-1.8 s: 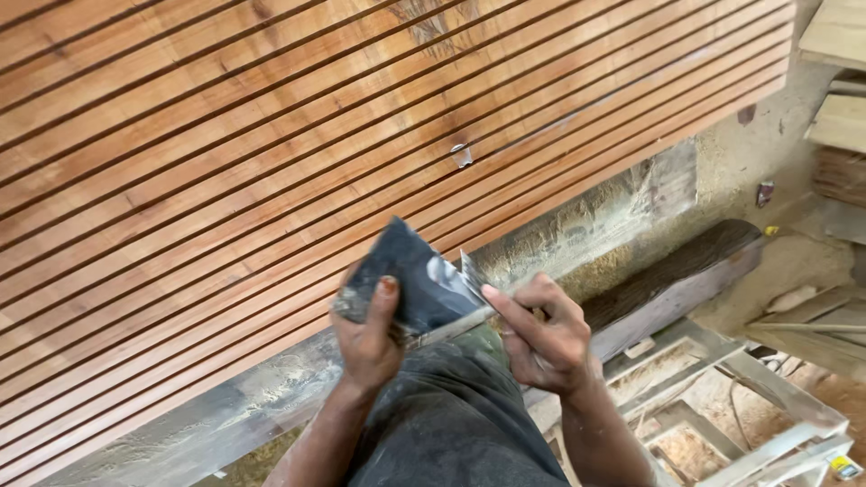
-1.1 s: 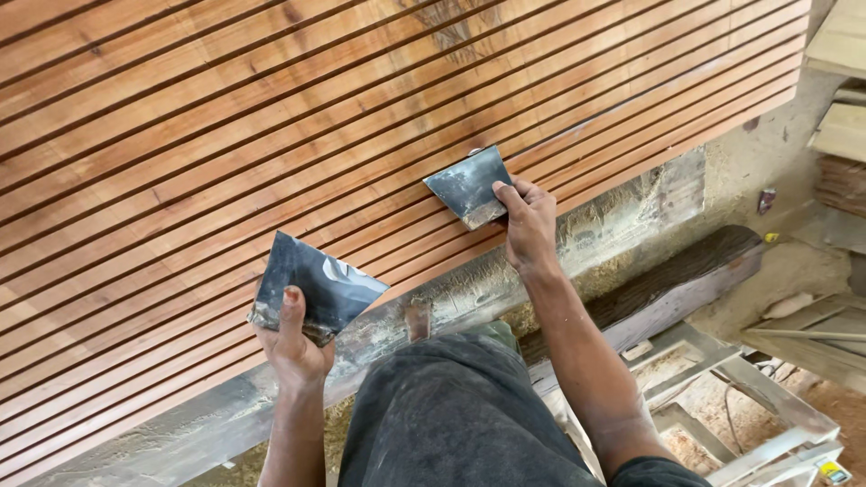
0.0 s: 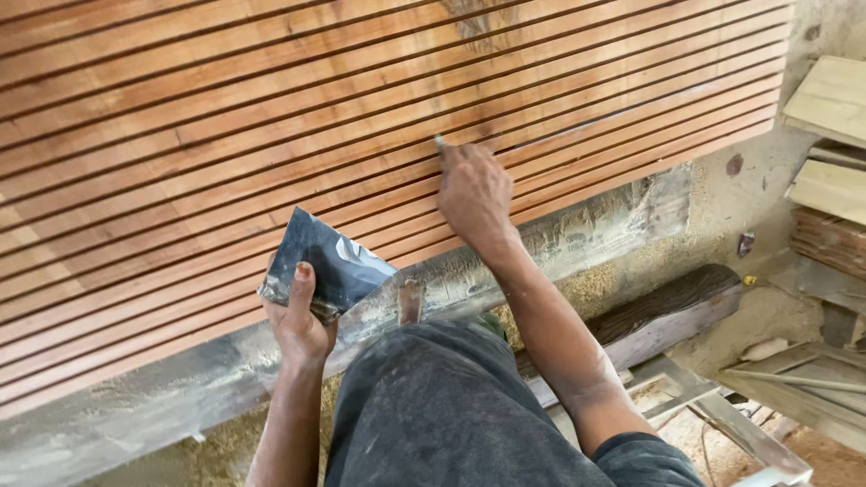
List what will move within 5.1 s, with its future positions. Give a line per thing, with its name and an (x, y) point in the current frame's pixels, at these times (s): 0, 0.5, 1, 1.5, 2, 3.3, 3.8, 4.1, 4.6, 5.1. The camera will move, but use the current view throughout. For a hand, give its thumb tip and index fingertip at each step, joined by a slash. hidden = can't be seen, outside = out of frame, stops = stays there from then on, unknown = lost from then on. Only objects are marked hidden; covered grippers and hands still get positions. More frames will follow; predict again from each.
wide metal scraper blade: (323, 266) (378, 273) (351, 298) (434, 284) (319, 207) (323, 180) (328, 186) (329, 185) (324, 184) (342, 286)
small metal scraper blade: (442, 153) (459, 271) (549, 181) (527, 271) (518, 230) (489, 191) (477, 184) (476, 212) (519, 147) (527, 133)
left hand: (306, 271)/(307, 255) (365, 281)/(367, 267) (339, 304)/(341, 285) (426, 276)/(427, 269) (305, 201)/(309, 185) (315, 182)/(319, 172) (320, 188)/(322, 175) (319, 187)/(321, 173) (313, 188)/(321, 183) (330, 292)/(335, 291)
right hand: (446, 161)/(444, 147) (456, 284)/(433, 270) (551, 183)/(534, 166) (538, 299)/(505, 292) (524, 237)/(509, 215) (509, 186)/(510, 188) (494, 169)/(491, 172) (496, 196)/(494, 197) (531, 171)/(492, 161) (536, 154)/(514, 157)

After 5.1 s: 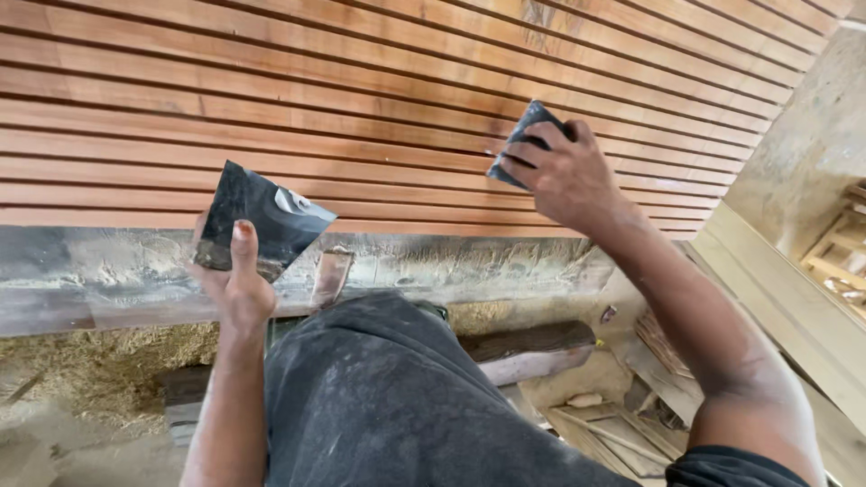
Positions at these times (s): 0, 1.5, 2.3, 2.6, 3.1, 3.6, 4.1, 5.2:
wide metal scraper blade: (261, 221) (245, 195) (392, 176) (314, 95) (322, 96) (320, 96) (321, 96) (460, 219)
small metal scraper blade: (529, 146) (446, 220) (479, 267) (530, 200) (535, 193) (531, 189) (537, 191) (517, 240)
left hand: (243, 222)/(247, 222) (233, 185)/(255, 178) (384, 153)/(387, 139) (303, 88)/(310, 75) (313, 94)/(317, 87) (313, 94)/(318, 94) (311, 93)/(316, 85) (474, 212)/(474, 198)
right hand: (528, 171)/(505, 163) (446, 223)/(439, 178) (484, 291)/(461, 267) (525, 217)/(528, 184) (517, 216)/(524, 183) (509, 210)/(519, 179) (549, 208)/(535, 181) (507, 270)/(499, 236)

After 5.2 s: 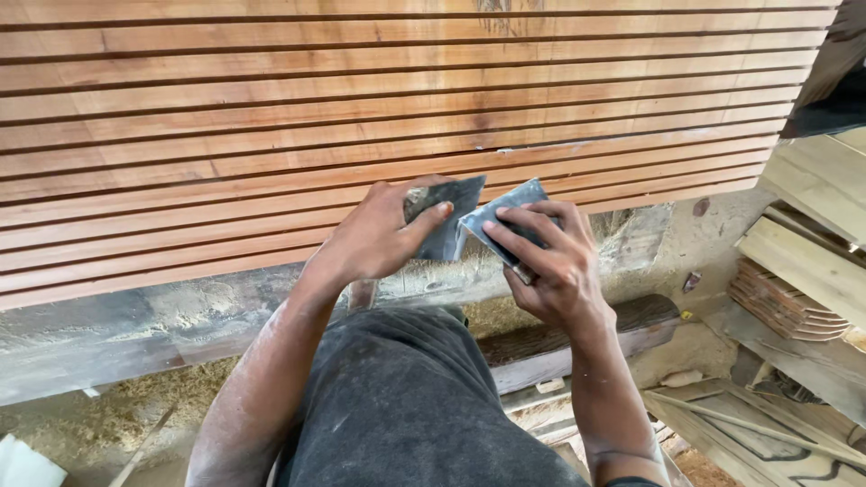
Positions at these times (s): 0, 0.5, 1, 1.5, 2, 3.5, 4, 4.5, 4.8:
wide metal scraper blade: (444, 215) (329, 113) (329, 119) (336, 118) (335, 116) (464, 208) (433, 203) (340, 121) (338, 121)
small metal scraper blade: (507, 225) (541, 168) (531, 163) (533, 162) (526, 161) (532, 238) (501, 229) (525, 169) (520, 167)
left hand: (452, 207)/(457, 192) (317, 108)/(321, 94) (321, 117)/(329, 111) (326, 119)/(329, 101) (327, 121)/(330, 102) (450, 208)/(464, 198) (435, 196)/(446, 155) (330, 125)/(334, 106) (330, 123)/(335, 107)
right hand: (506, 256)/(485, 225) (530, 194)/(526, 160) (525, 190)/(517, 160) (534, 178)/(520, 149) (524, 173)/(513, 152) (530, 261)/(523, 235) (512, 246)/(479, 227) (523, 187)/(511, 158) (513, 199)/(503, 163)

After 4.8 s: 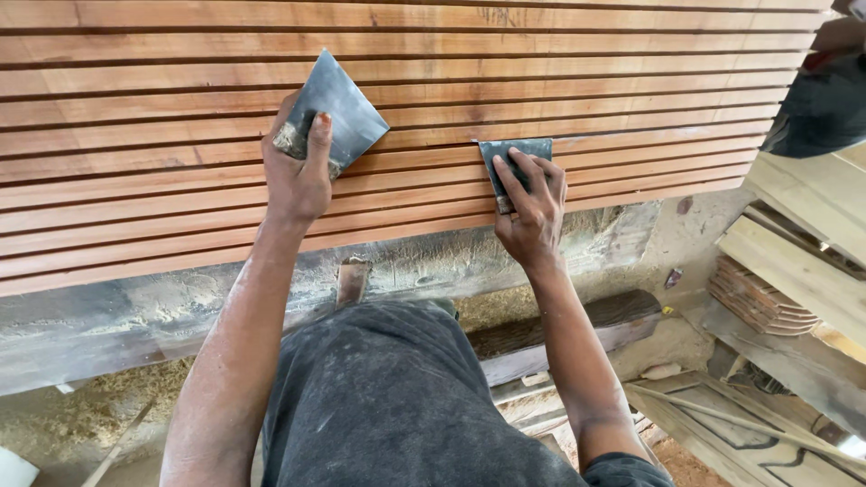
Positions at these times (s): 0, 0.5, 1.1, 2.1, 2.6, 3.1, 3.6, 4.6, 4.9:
wide metal scraper blade: (332, 115) (335, 116) (335, 121) (338, 121) (329, 119) (330, 132) (398, 222) (276, 107) (202, 97)
small metal scraper blade: (514, 168) (510, 164) (510, 150) (504, 143) (527, 147) (475, 194) (513, 254) (536, 202) (502, 169)
left hand: (323, 117)/(329, 100) (326, 115)/(333, 100) (327, 122)/(335, 106) (330, 119)/(339, 99) (316, 124)/(328, 107) (315, 133)/(327, 117) (394, 225)/(401, 196) (254, 106)/(250, 70) (183, 107)/(185, 83)
right hand: (506, 200)/(498, 163) (516, 185)/(496, 158) (541, 157)/(506, 152) (535, 144)/(499, 143) (562, 148)/(534, 142) (490, 199)/(464, 177) (512, 293)/(509, 277) (548, 219)/(517, 193) (503, 196)/(489, 161)

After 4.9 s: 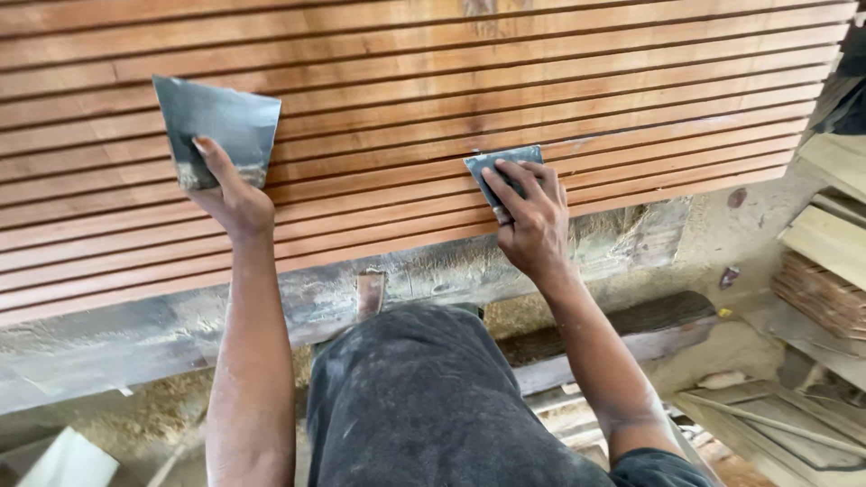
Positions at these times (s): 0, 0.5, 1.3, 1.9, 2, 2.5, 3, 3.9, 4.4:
wide metal scraper blade: (219, 133) (222, 128) (229, 137) (369, 245) (372, 244) (304, 262) (402, 279) (414, 339) (443, 333)
small metal scraper blade: (502, 177) (497, 169) (507, 161) (452, 247) (425, 275) (619, 162) (509, 235) (514, 307) (528, 294)
left hand: (202, 144)/(206, 122) (206, 140)/(229, 137) (214, 138)/(235, 137) (354, 247)/(357, 214) (373, 255)/(374, 220) (294, 273)/(292, 254) (393, 283)/(403, 275) (414, 336)/(422, 309) (449, 335)/(451, 300)
right hand: (506, 204)/(487, 170) (507, 191)/(481, 160) (537, 164)/(512, 147) (461, 269)/(432, 249) (446, 294)/(418, 284) (619, 159)/(615, 143) (518, 240)/(500, 218) (488, 312)/(515, 276) (501, 296)/(548, 273)

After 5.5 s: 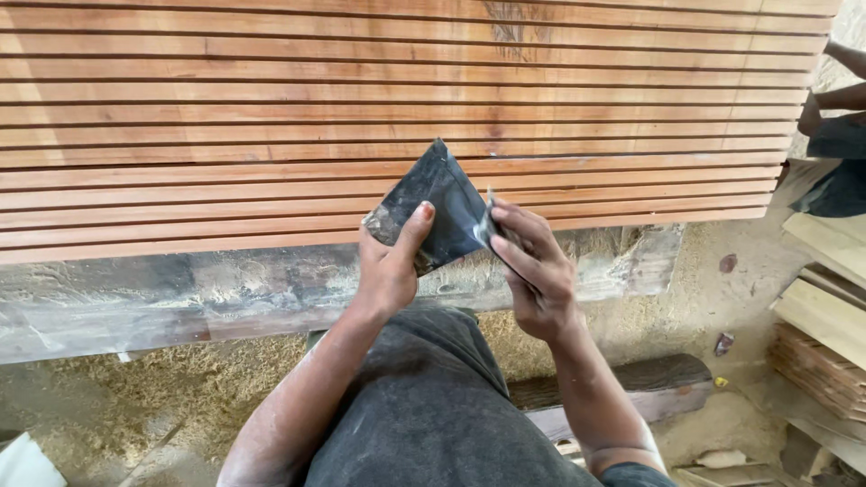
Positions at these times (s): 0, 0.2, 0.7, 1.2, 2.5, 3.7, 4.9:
wide metal scraper blade: (434, 210) (404, 201) (415, 211) (420, 210) (271, 138) (278, 140) (284, 139)
small metal scraper blade: (498, 233) (496, 225) (484, 237) (483, 236) (525, 184) (515, 164) (515, 163)
left hand: (425, 209)/(433, 200) (399, 195)/(411, 185) (409, 212)/(416, 208) (416, 205)/(414, 203) (260, 138)/(257, 132) (270, 142)/(279, 142) (277, 146)/(292, 143)
right hand: (512, 258)/(499, 243) (500, 241)/(480, 227) (485, 256)/(462, 241) (484, 253)/(459, 235) (508, 202)/(509, 175) (538, 171)/(513, 167) (527, 158)/(508, 165)

